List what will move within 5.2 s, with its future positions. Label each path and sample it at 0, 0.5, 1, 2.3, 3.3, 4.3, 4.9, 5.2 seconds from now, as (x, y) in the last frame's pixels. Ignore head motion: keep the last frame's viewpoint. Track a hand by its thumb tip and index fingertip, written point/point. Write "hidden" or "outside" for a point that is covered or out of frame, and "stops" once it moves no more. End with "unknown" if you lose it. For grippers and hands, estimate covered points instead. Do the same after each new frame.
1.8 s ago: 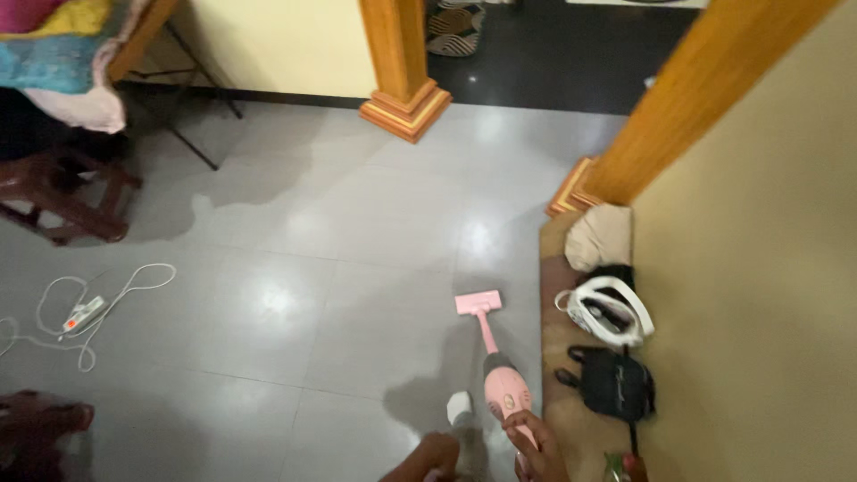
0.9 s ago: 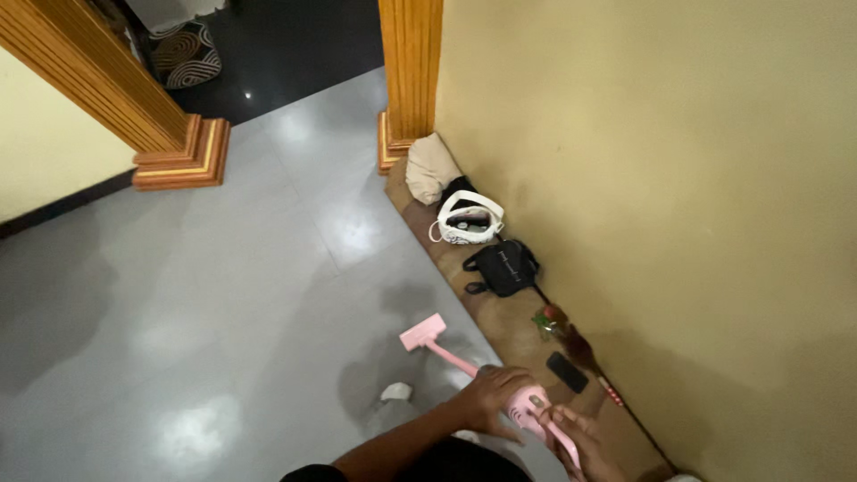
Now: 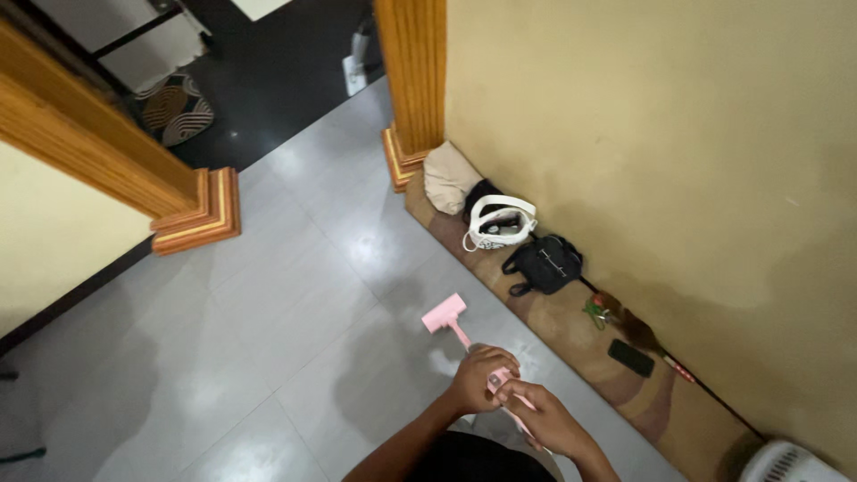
pink stick vacuum cleaner: (497, 378) (526, 394) (525, 375) outside (572, 479) (756, 461) (666, 472) (669, 473)
left hand: (517, 391)/(512, 374) (542, 409)/(544, 391) (543, 371)/(548, 359) outside (581, 481)/(566, 461) (783, 471)/(780, 450) outside/(696, 474) outside/(696, 472)
right hand: (504, 399)/(498, 412) (541, 405)/(521, 416) (563, 392)/(546, 396) outside outside (762, 465)/(758, 459) (653, 479)/(656, 470) (653, 472)/(657, 462)

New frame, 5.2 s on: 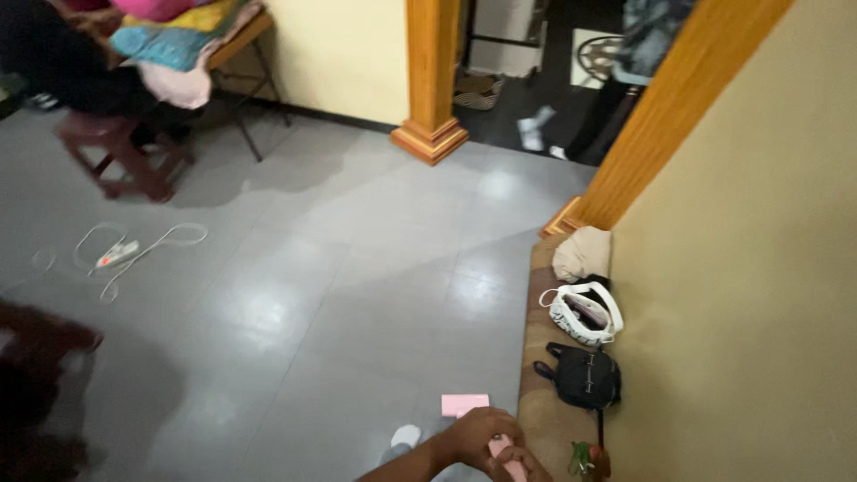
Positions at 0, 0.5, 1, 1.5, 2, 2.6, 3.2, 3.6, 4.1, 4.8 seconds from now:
pink stick vacuum cleaner: (498, 443) (503, 450) (494, 440) (487, 449) (487, 452) (495, 459) (477, 413) (439, 350) (418, 327) (436, 329)
left hand: (503, 468)/(514, 446) (506, 481)/(519, 457) (502, 466)/(509, 445) (499, 481)/(505, 452) (497, 478)/(502, 451) outside/(510, 457) (486, 437)/(492, 412) (451, 374)/(457, 351) (428, 338)/(431, 323) (439, 346)/(447, 328)
right hand: (489, 447)/(498, 447) (496, 448)/(500, 448) (508, 442)/(500, 440) (491, 462)/(492, 458) (494, 477)/(491, 481) outside (480, 432)/(475, 436) (438, 361)/(435, 368) (414, 344)/(412, 345) (434, 355)/(429, 351)

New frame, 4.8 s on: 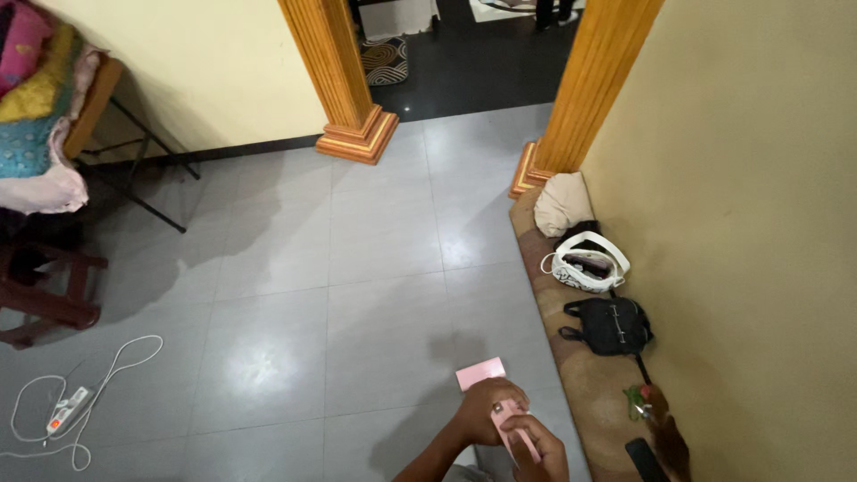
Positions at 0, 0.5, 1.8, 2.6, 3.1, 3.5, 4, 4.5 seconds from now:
pink stick vacuum cleaner: (503, 408) (497, 404) (492, 420) (503, 419) (498, 376) (498, 341) (479, 281) (478, 232)
left hand: (523, 434)/(521, 408) (518, 428)/(513, 402) (504, 441)/(504, 415) (516, 436)/(517, 417) (500, 397)/(495, 362) (455, 353)/(444, 330) (454, 281)/(449, 270) (460, 238)/(454, 237)
right hand: (513, 435)/(505, 432) (501, 425)/(498, 430) (494, 468)/(484, 443) (504, 459)/(499, 445) (498, 416)/(498, 394) (501, 386)/(508, 353) (491, 319)/(491, 294) (497, 248)/(492, 240)

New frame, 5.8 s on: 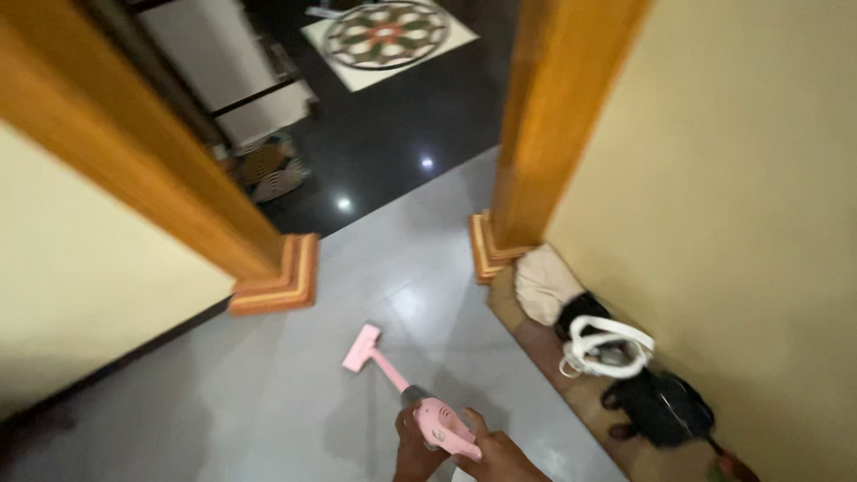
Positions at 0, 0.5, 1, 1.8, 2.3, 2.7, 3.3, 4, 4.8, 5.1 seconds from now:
pink stick vacuum cleaner: (433, 415) (556, 480) outside (427, 302) (385, 335) (262, 356) (315, 265) (251, 234) (259, 249) (251, 240)
left hand: (467, 441)/(444, 405) outside outside (410, 322)/(434, 301) (363, 342)/(382, 342) (244, 348)/(256, 360) (297, 262)/(309, 272) (242, 240)/(248, 245) (244, 248)/(252, 255) (238, 240)/(244, 248)
right hand: (462, 453)/(465, 418) outside outside (403, 310)/(414, 312) (370, 357)/(371, 362) (238, 382)/(231, 382) (298, 244)/(298, 256) (235, 214)/(242, 228) (243, 232)/(256, 238) (238, 220)/(248, 227)

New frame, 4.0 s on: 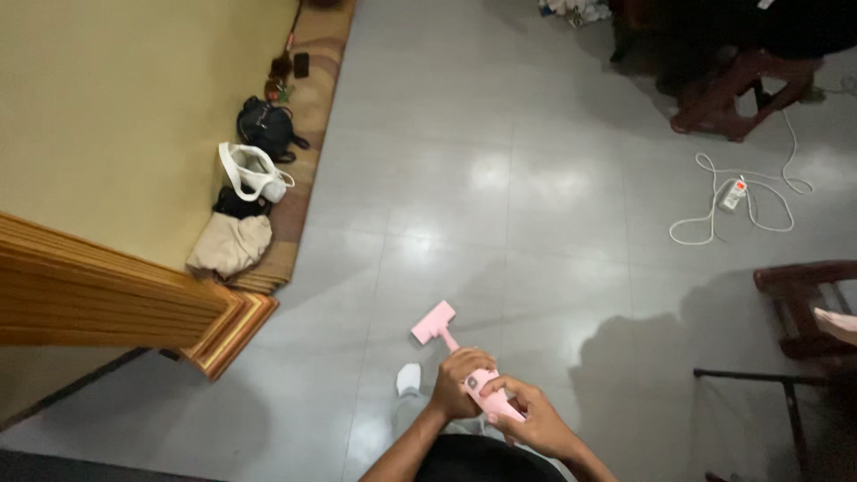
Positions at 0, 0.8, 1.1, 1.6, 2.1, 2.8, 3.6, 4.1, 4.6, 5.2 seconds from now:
pink stick vacuum cleaner: (478, 380) (479, 378) (483, 390) (483, 386) (461, 374) (454, 350) (462, 351) (444, 354) (448, 354) (447, 337)
left hand: (493, 382)/(488, 368) (497, 391)/(490, 369) (499, 400)/(495, 381) (491, 407)/(491, 391) (475, 390)/(470, 366) (467, 361)/(457, 339) (479, 357)/(466, 340) (465, 358)/(452, 342) (467, 363)/(451, 345) (457, 342)/(450, 323)
right hand: (486, 421)/(485, 399) (489, 423)/(478, 401) (488, 438)/(481, 416) (484, 434)/(482, 417) (466, 424)/(459, 407) (461, 397)/(450, 377) (466, 392)/(461, 375) (447, 395)/(441, 381) (450, 399)/(443, 384) (444, 368)/(441, 361)

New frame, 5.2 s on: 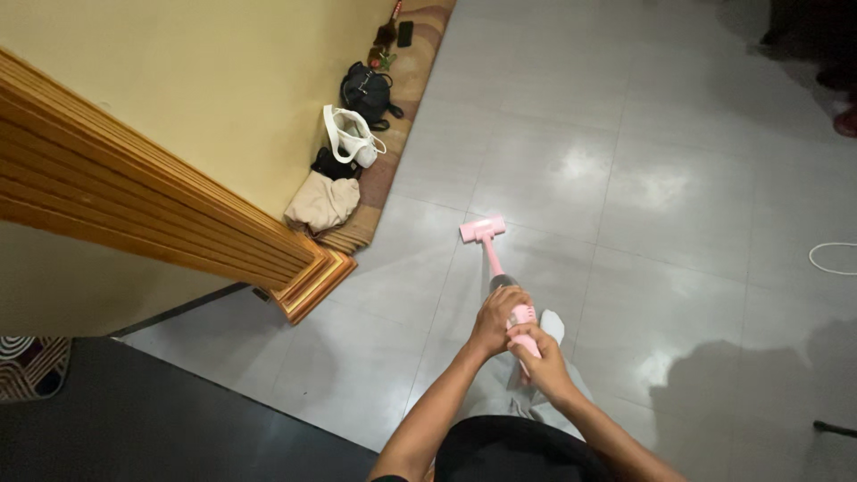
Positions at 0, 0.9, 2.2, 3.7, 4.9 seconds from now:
pink stick vacuum cleaner: (520, 315) (529, 333) (531, 344) (539, 336) (532, 331)
left hand: (528, 322)/(526, 301) (547, 344)/(537, 323) (547, 358)/(541, 338) (551, 353)/(547, 324) (552, 346)/(540, 318)
right hand: (510, 344)/(507, 336) (527, 385)/(521, 364) (521, 401)/(515, 372) (536, 363)/(527, 362) (519, 378)/(525, 371)

